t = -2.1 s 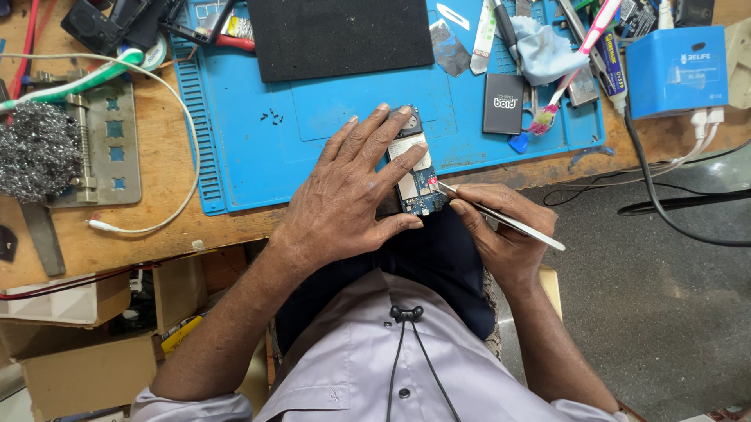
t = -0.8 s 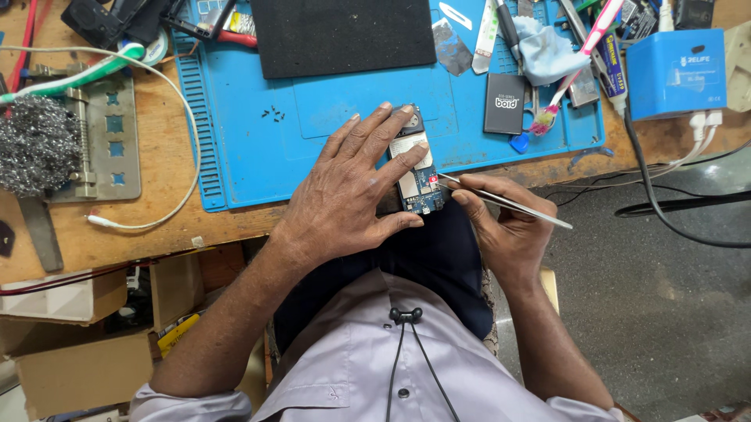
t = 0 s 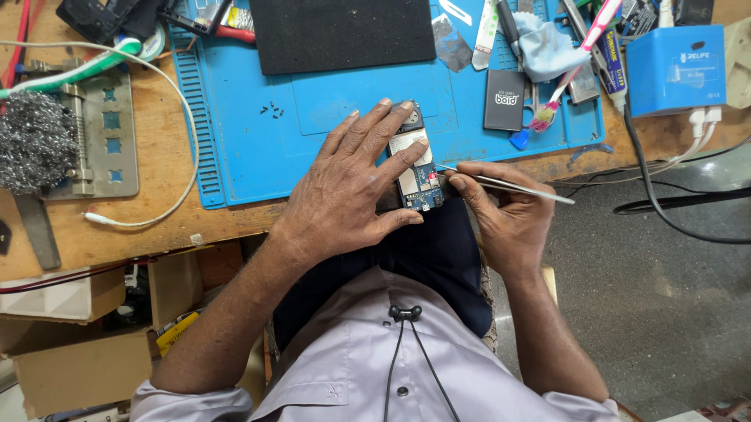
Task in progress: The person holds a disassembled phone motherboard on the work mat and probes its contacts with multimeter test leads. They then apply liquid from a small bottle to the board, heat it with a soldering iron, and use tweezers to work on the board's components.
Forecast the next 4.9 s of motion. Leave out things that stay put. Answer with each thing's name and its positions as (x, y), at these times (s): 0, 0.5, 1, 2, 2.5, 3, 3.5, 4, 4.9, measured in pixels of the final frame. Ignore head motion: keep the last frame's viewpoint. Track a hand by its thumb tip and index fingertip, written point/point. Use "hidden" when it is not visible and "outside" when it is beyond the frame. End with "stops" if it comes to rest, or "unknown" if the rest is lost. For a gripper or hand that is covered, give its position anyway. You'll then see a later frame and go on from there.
phone motherboard: (414, 158) (413, 158) (413, 158) (408, 148) (407, 148) (409, 150) (413, 148) (400, 151) (383, 162)
metal tweezers: (507, 185) (454, 207) (433, 211) (506, 147) (500, 150) (499, 145) (512, 95) (462, 188) (444, 118)
small red and white SIM card: (432, 176) (432, 176) (433, 164) (435, 139) (436, 139) (432, 136) (444, 93) stops
left hand: (423, 225)/(422, 150) (422, 224)/(422, 146) (424, 224)/(424, 147) (407, 175)/(420, 127) (408, 174)/(422, 128) (413, 177)/(422, 130) (400, 171)/(422, 119) (378, 159)/(422, 119) (387, 252)/(389, 114)
right hand: (459, 182)/(466, 168) (455, 210)/(445, 175) (430, 218)/(434, 170) (478, 150)/(479, 132) (471, 152)/(469, 140) (467, 146)/(467, 136) (477, 100)/(479, 82) (444, 197)/(448, 163) (457, 129)/(450, 114)

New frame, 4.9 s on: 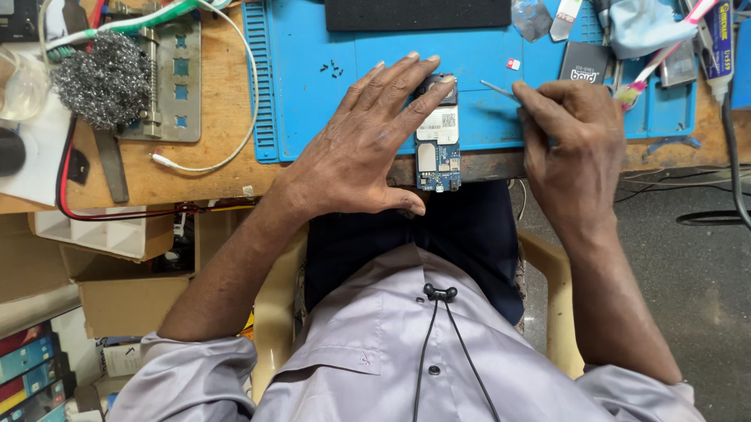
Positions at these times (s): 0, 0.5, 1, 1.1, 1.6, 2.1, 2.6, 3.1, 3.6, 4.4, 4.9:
metal tweezers: (507, 94) (535, 106) (530, 92) (532, 95) (527, 105) stops
flat metal file: (106, 147) (114, 152) (119, 156) (131, 170) (115, 252) (399, 194) (366, 202) (455, 146) (446, 148) (425, 148) (425, 148)
flux paste syringe with green plunger: (718, 38) (718, 38) (718, 38) (718, 38) (718, 38) (718, 38) (718, 38) (718, 38) (718, 38) (696, 72) outside
left hand: (427, 229)/(451, 83) (190, 155)/(177, 146) (150, 194)/(130, 190) (156, 225)/(138, 223) (112, 321)/(113, 299) (288, 216)/(306, 199) (310, 241)/(302, 198) (381, 159)/(391, 132) (377, 171)/(377, 133) (292, 148)/(277, 109) (310, 151)/(291, 108)
right hand: (519, 107)/(514, 89) (548, 124)/(546, 108) (525, 93)/(523, 78) (525, 88)/(523, 72) (553, 118)/(562, 106) (488, 210)/(486, 165) (457, 188)/(435, 162) (502, 164)/(508, 131) (500, 169)/(515, 130) (714, 42)/(714, 24) outside

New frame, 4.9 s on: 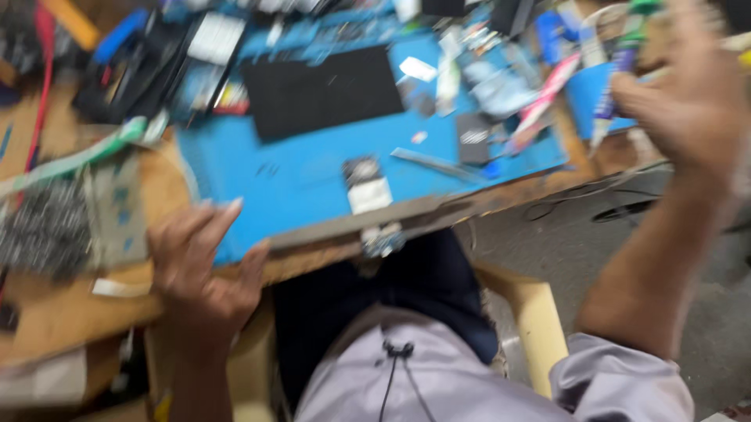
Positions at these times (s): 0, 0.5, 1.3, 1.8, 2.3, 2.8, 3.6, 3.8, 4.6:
flux paste syringe with green plunger: (620, 73) (468, 207) (457, 210) (459, 212) (459, 209) (457, 207) (449, 218) (441, 228) (433, 234)
left hand: (261, 242)/(236, 209) (277, 235)/(242, 205) (277, 234)/(241, 205) stops
right hand: (620, 92)/(649, 46) (471, 213)/(538, 163) (449, 215)/(509, 178) (453, 215)/(515, 177) (451, 210)/(513, 176) (451, 209)/(513, 172) (442, 221)/(504, 189) (437, 235)/(494, 202) (434, 243)/(471, 202)

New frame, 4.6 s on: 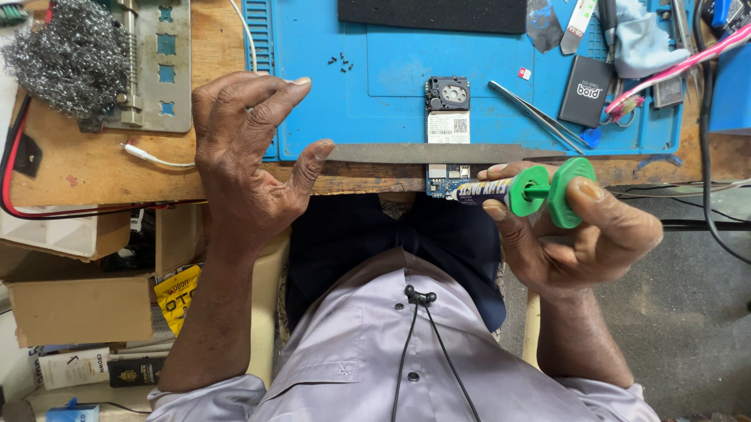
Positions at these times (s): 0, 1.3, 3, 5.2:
flux paste syringe with green plunger: (507, 191) (521, 190) (703, 86) (703, 86)
hot air gun handpiece with black cord: hidden hidden outside (629, 322)
left hand: (338, 141)/(305, 95) (338, 141)/(304, 94) (305, 93)/(291, 45) (486, 352)/(544, 145)
right hand: (501, 202)/(578, 165) (514, 197)/(609, 178) outside (599, 306)/(633, 293)

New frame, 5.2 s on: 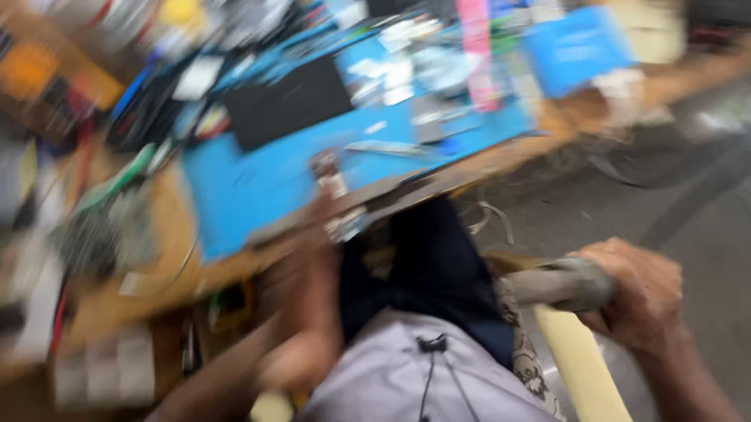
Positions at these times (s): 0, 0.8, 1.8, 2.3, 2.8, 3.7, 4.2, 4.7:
hot air gun handpiece with black cord: (569, 285) (371, 269) hidden hidden (371, 293) (373, 248) stops
left hand: (281, 327)/(308, 180) (403, 309)/(389, 235) unknown
right hand: (561, 283)/(583, 257) (391, 300)/(391, 244) unknown

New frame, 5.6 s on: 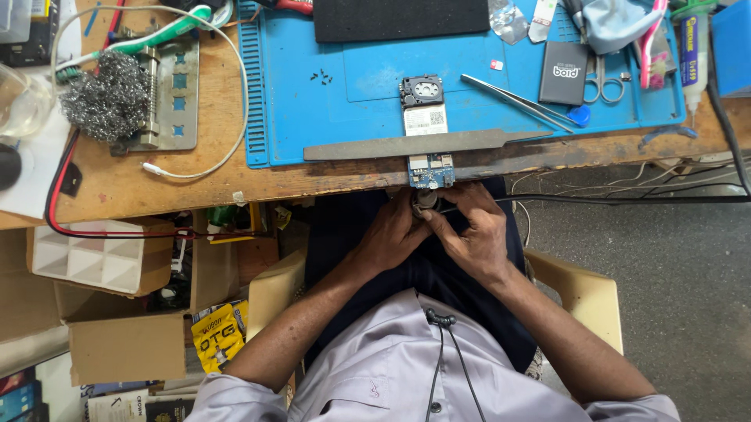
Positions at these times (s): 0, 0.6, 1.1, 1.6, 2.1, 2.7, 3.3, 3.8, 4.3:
left hand: (437, 222)/(426, 185) (437, 215)/(425, 172) stops

